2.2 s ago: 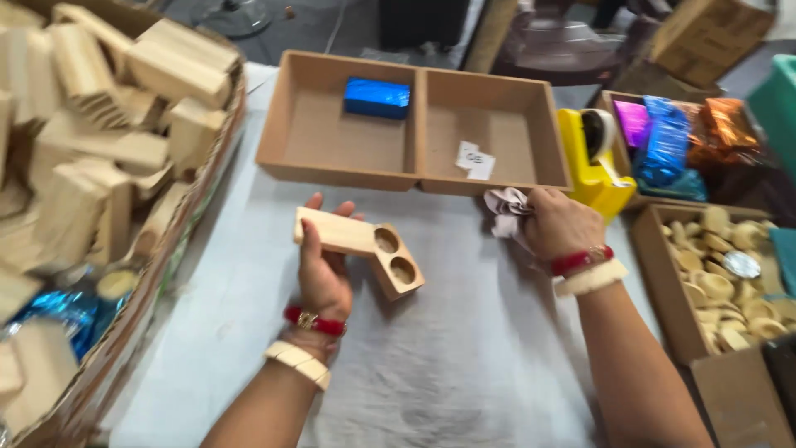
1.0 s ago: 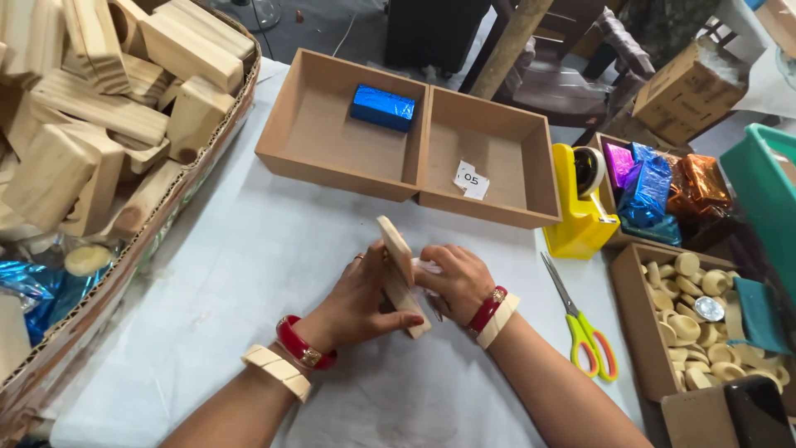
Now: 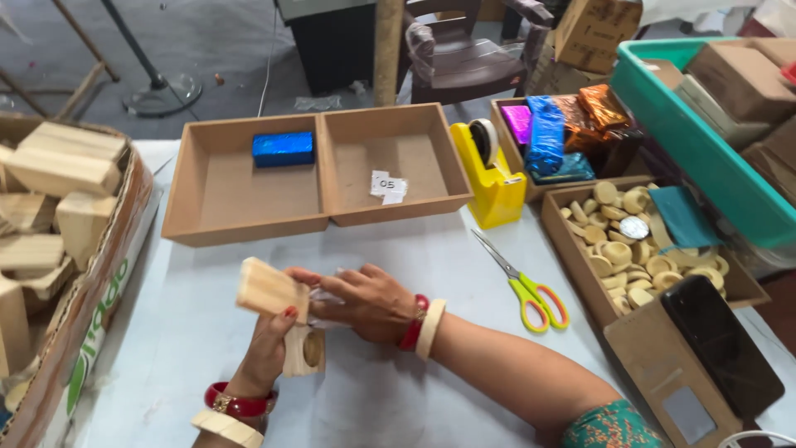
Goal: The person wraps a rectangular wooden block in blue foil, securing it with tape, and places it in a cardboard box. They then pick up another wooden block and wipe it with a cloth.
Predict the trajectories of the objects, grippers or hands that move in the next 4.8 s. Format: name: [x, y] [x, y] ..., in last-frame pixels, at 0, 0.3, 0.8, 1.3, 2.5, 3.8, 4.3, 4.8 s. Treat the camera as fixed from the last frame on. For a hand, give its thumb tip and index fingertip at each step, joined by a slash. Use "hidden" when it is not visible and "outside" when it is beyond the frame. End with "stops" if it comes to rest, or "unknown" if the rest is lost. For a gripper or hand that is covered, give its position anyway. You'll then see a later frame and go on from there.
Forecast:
wooden block with swivel lid and two holes: [289, 317] [333, 290] [313, 295] [323, 301] [370, 306] [338, 326] [308, 305] [331, 313]
pale pink cloth: [323, 302] [365, 306] [338, 297] [384, 307] [434, 245] [351, 308] [369, 306] [344, 296]
left hand: [294, 310]/[310, 278] [355, 298]/[353, 254] [316, 276]/[336, 258] [304, 287]/[336, 269] [348, 278]/[367, 264] [277, 264]/[340, 242] [229, 278]/[277, 240] [289, 262]/[337, 243]
right hand: [343, 315]/[311, 312] [352, 289]/[335, 268] [349, 308]/[342, 306] [378, 310]/[369, 304] [376, 253]/[381, 232] [365, 309]/[332, 292] [368, 284]/[365, 266] [346, 276]/[336, 253]

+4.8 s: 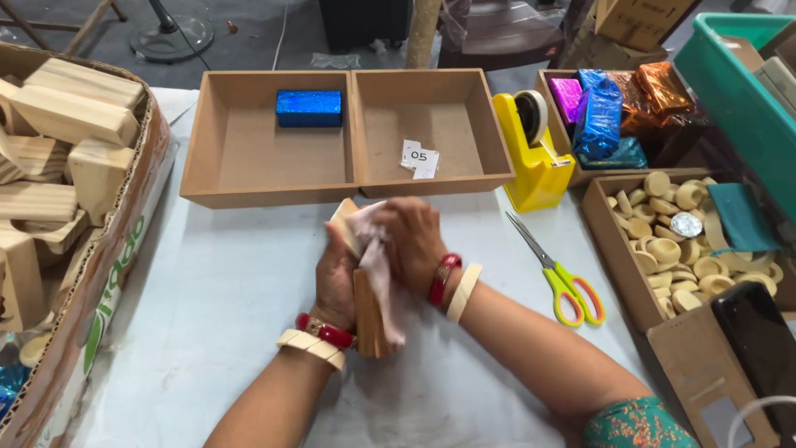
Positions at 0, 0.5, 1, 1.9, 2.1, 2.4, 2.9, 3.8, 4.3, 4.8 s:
wooden block with swivel lid and two holes: [362, 280] [364, 254] [360, 272] [343, 224] [345, 229] [342, 220] [387, 250] [376, 238] [388, 242] [388, 296]
pale pink cloth: [378, 264] [380, 301] [375, 288] [357, 274] [368, 283] [364, 282] [417, 321] [381, 325] [383, 352] [397, 286]
left hand: [325, 221]/[375, 207] [331, 211]/[369, 202] [314, 217]/[364, 204] [300, 226]/[355, 215] [301, 212]/[351, 208] [301, 222]/[336, 192] [372, 309]/[364, 220] [361, 234]/[365, 218] [382, 277]/[377, 227] [359, 239]/[389, 214]
right hand: [381, 243]/[375, 218] [374, 350]/[350, 360] [370, 270]/[356, 252] [369, 297]/[360, 258] [381, 284]/[369, 275] [373, 289]/[354, 265] [406, 256]/[381, 249] [394, 285]/[379, 250] [388, 284]/[376, 263] [398, 251]/[391, 226]

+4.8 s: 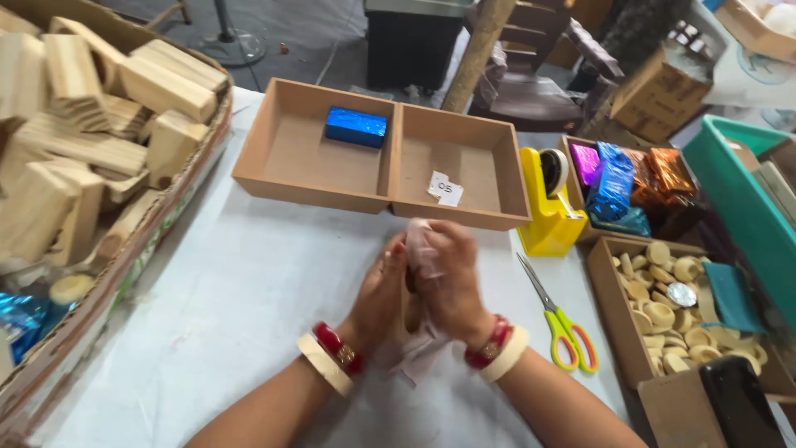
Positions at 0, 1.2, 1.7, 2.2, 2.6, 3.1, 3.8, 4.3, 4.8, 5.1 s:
wooden block with swivel lid and two holes: [410, 302] [404, 256] [387, 264] [438, 328] [403, 288] [426, 326] [421, 313] [417, 303] [405, 293] [403, 279]
pale pink cloth: [423, 292] [387, 311] [375, 312] [419, 258] [463, 295] [415, 270] [409, 305] [461, 289] [467, 279] [432, 324]
left hand: [394, 245]/[422, 229] [372, 252]/[403, 250] [358, 239]/[376, 236] [440, 286]/[441, 267] [351, 258]/[394, 248] [426, 281]/[421, 251] [360, 251]/[416, 253] [409, 261]/[426, 258] [396, 349]/[428, 273] [411, 317]/[417, 261]
right hand: [428, 261]/[426, 237] [393, 328]/[381, 274] [389, 332]/[369, 325] [427, 250]/[416, 256] [468, 248]/[445, 232] [410, 257]/[404, 251] [389, 296]/[387, 266] [474, 216]/[445, 214] [501, 209]/[472, 196] [431, 283]/[419, 259]

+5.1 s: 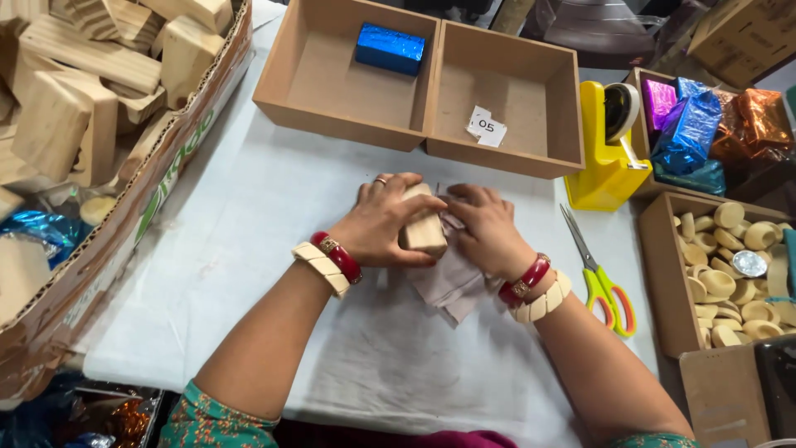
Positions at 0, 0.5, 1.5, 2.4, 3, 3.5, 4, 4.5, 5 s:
wooden block with swivel lid and two holes: [423, 224] [426, 199] [435, 213] [400, 289] [398, 270] [403, 268] [397, 280] stops
pale pink cloth: [450, 274] [449, 270] [449, 270] [439, 222] [444, 230] [438, 217] [425, 220] stops
left hand: [428, 265]/[439, 205] [431, 196]/[424, 162] [436, 243]/[440, 187] [430, 229]/[419, 197] [431, 243]/[428, 202] [428, 238]/[429, 199] [438, 251]/[409, 164] [439, 243]/[402, 157] [435, 236]/[400, 161]
right hand: [453, 230]/[442, 203] [427, 228]/[445, 176] [441, 242]/[452, 185] [472, 227]/[468, 188] [461, 249]/[443, 237] [448, 239]/[446, 218] [431, 242]/[416, 223] [431, 235]/[427, 223] [426, 224]/[413, 200]

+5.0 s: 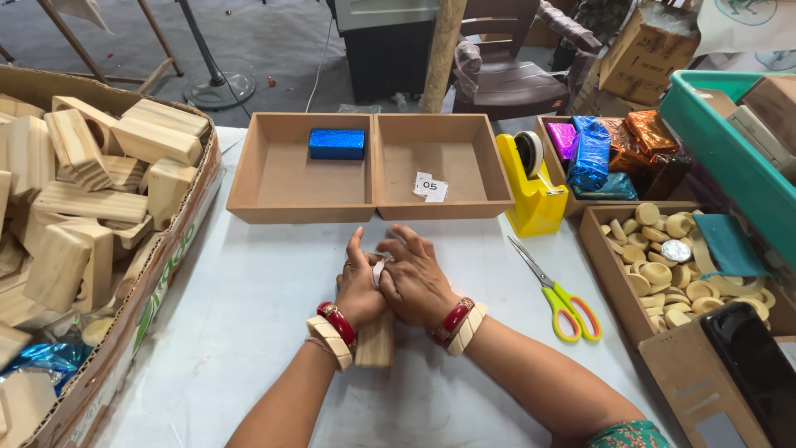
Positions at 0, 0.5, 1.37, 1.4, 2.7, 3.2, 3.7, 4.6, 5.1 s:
wooden block with swivel lid and two holes: [374, 333] [371, 320] [399, 270] [402, 268] [390, 290] [402, 270] [415, 292] [400, 280] [391, 273]
pale pink cloth: [378, 270] [368, 260] [427, 251] [426, 250] [390, 256] [437, 273] [406, 249] [392, 335] [423, 288]
left hand: [399, 287]/[355, 229] [355, 249]/[344, 233] [402, 280]/[384, 247] [413, 292]/[391, 249] [392, 299]/[375, 251] [388, 280]/[373, 243] [403, 292]/[386, 250] [378, 267]/[380, 252] [373, 284]/[409, 269]
right hand: [383, 277]/[369, 259] [383, 263]/[377, 244] [431, 220]/[442, 228] [432, 222]/[442, 230] [391, 262]/[396, 249] [418, 238]/[407, 237] [404, 239]/[382, 237] [374, 329]/[369, 284] [406, 266]/[408, 217]

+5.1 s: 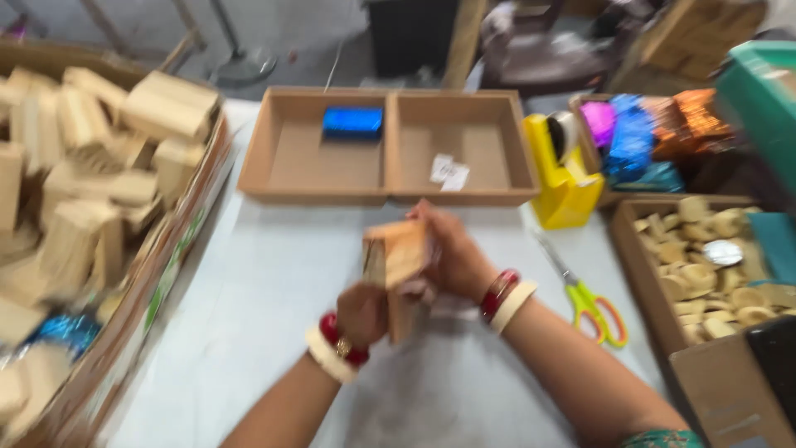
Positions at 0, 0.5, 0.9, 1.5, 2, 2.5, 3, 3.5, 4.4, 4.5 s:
wooden block with swivel lid and two holes: [397, 268] [402, 264] [435, 308] [403, 265] [397, 272] [405, 263] [395, 270] [407, 277] [382, 256] [386, 258]
pale pink cloth: [429, 284] [470, 259] [445, 298] [426, 272] [423, 282] [449, 261] [417, 268] [437, 281] [414, 259] [420, 262]
left hand: [378, 279]/[416, 263] [394, 264]/[412, 251] [454, 300]/[442, 260] [392, 276]/[377, 237] [396, 294]/[386, 252] [417, 286]/[380, 257] [408, 285]/[384, 253] [413, 289]/[391, 255] [395, 279]/[369, 248] [398, 284]/[373, 252]
right hand: [413, 260]/[415, 210] [471, 211]/[456, 190] [428, 299]/[411, 274] [416, 241]/[411, 227] [402, 251]/[392, 237] [439, 207]/[444, 208] [402, 286]/[400, 263] [411, 269]/[406, 263] [408, 282]/[412, 271] [409, 286]/[415, 274]

